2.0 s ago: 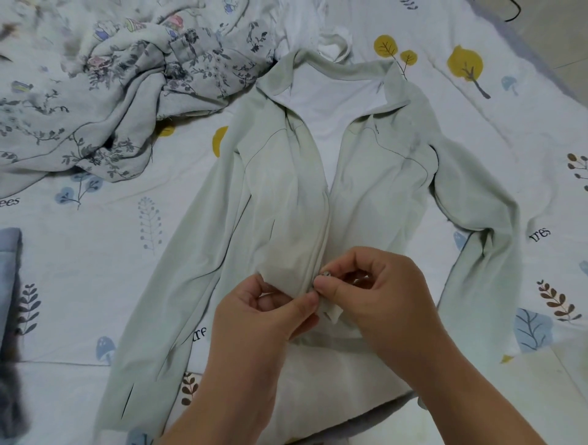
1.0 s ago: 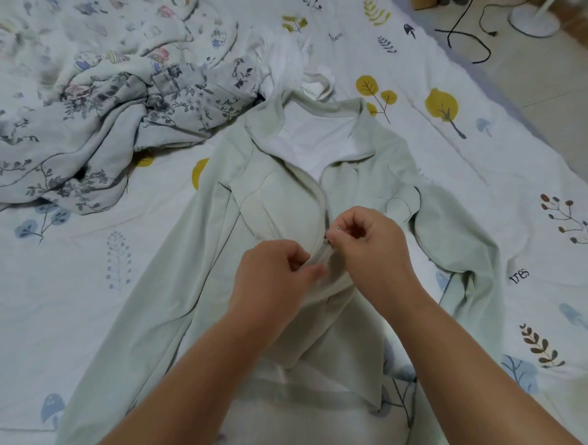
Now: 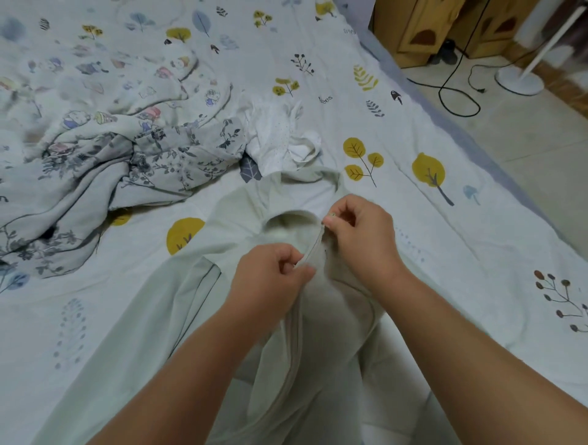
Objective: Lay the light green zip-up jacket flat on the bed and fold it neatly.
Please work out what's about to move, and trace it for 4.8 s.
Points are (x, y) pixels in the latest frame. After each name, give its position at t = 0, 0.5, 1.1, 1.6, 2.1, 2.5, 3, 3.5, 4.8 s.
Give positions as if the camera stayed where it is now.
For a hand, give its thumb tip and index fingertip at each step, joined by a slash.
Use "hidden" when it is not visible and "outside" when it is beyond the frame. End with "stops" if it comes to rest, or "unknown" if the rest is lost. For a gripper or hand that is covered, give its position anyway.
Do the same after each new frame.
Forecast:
light green zip-up jacket: (308, 321) (298, 321) (298, 327) (308, 335) (306, 318) (297, 291) (297, 281) (295, 274) (301, 288)
left hand: (312, 266)/(302, 279) (294, 288)/(293, 301) (165, 244)/(157, 256) (209, 244)/(208, 240) (251, 237)/(238, 236) (250, 195)/(235, 188) (273, 195)/(271, 178) (272, 183)/(265, 187) (282, 228)/(275, 199)
right hand: (325, 215)/(327, 221) (349, 168)/(353, 168) (416, 248)/(426, 261) (402, 241)/(400, 215) (343, 234)/(350, 233) (332, 200)/(354, 188) (300, 178)/(312, 186) (307, 187)/(309, 191) (326, 229)/(342, 204)

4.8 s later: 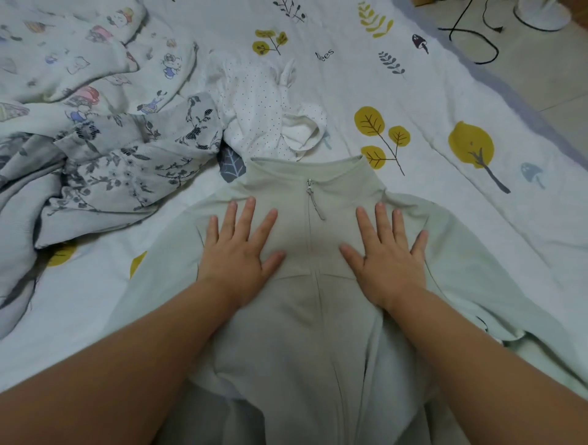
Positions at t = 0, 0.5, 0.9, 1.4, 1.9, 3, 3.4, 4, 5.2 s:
light green zip-up jacket: (317, 326) (321, 353) (331, 411) (327, 418) (335, 436) outside outside (330, 441) (295, 433)
left hand: (284, 247)/(270, 205) (288, 344)/(270, 320) (252, 416)/(233, 358) outside outside outside outside outside outside/(135, 442)
right hand: (342, 240)/(361, 203) (372, 369)/(385, 334) outside/(507, 422) outside outside outside outside outside outside/(390, 404)

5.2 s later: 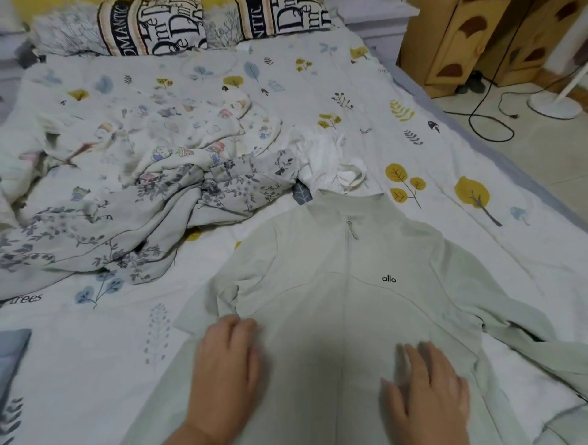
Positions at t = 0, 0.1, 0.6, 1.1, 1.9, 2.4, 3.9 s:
light green zip-up jacket: (342, 339) (343, 331) (334, 309) (345, 306) (347, 315) (343, 322) (342, 325)
left hand: (254, 344)/(253, 321) (195, 327)/(188, 306) (188, 335)/(176, 335) (314, 298)/(330, 296) (257, 232)/(253, 239) (263, 261)/(228, 257) (371, 369)/(376, 316)
right hand: (385, 376)/(405, 343) (354, 357)/(368, 334) (207, 332)/(216, 322) (360, 332)/(362, 335) (357, 333)/(377, 360) (403, 351)/(419, 367) (403, 393)/(419, 363)

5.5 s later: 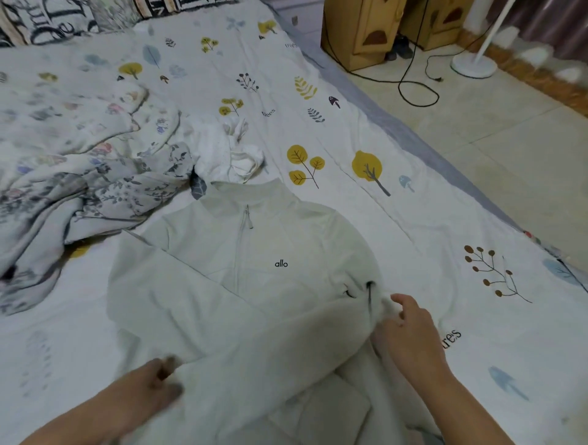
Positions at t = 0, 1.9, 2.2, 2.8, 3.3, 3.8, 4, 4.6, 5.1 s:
light green zip-up jacket: (253, 326) (235, 309) (247, 311) (244, 318) (246, 329) (247, 328) (252, 329) (240, 344) (231, 364)
left hand: (195, 379)/(180, 371) (159, 363)/(149, 359) (245, 375)/(237, 331) (214, 407)/(201, 353) (165, 405)/(173, 374) (200, 402)/(194, 358) (204, 399)/(195, 356) outside/(135, 415) outside
right hand: (387, 316)/(389, 291) (321, 226)/(338, 198) (264, 295)/(293, 282) (300, 311)/(325, 280) (348, 289)/(344, 283) (305, 305)/(320, 271) (312, 308)/(326, 273) (346, 437)/(335, 388) outside

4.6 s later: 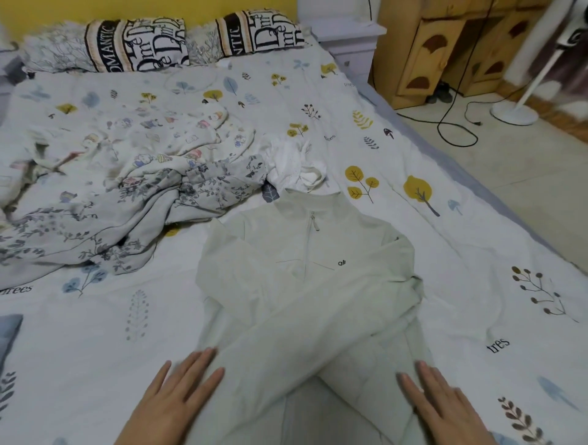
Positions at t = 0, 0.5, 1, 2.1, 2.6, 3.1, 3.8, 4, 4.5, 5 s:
light green zip-up jacket: (308, 321) (303, 335) (301, 314) (315, 240) (314, 249) (318, 254) (305, 241) (274, 225) (265, 244) (268, 254)
left hand: (202, 397)/(216, 368) (196, 429)/(215, 417) (190, 353)/(206, 375) (254, 205)/(238, 191) (272, 230)/(252, 222) (308, 260)/(301, 239) (321, 224)/(325, 228) (281, 187)/(297, 201) (251, 251)/(230, 237) (236, 266)/(215, 263)
right hand: (402, 414)/(389, 374) outside/(415, 426) (438, 420)/(439, 405) (370, 223)/(387, 204) (352, 223)/(366, 218) (359, 255)/(370, 237) (348, 248)/(351, 235) (278, 218)/(278, 206) (248, 257)/(239, 239) (274, 308)/(274, 269)

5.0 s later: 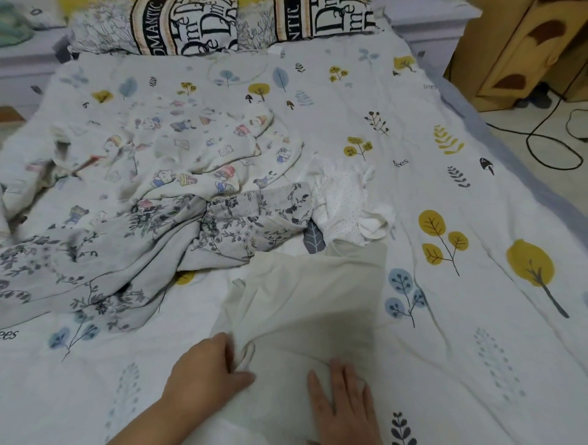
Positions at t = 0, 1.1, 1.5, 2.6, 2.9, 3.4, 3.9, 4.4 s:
light green zip-up jacket: (303, 344) (297, 327) (291, 320) (294, 341) (277, 336) outside hidden hidden
left hand: (257, 362)/(228, 358) (233, 356)/(232, 344) (281, 320)/(286, 286) (265, 352)/(253, 295) (228, 352)/(226, 278) unknown
right hand: (302, 430)/(308, 366) (347, 243)/(345, 261) (296, 304)/(305, 270) (322, 355)/(341, 302) (314, 350)/(338, 282) (13, 384)/(37, 181) unknown

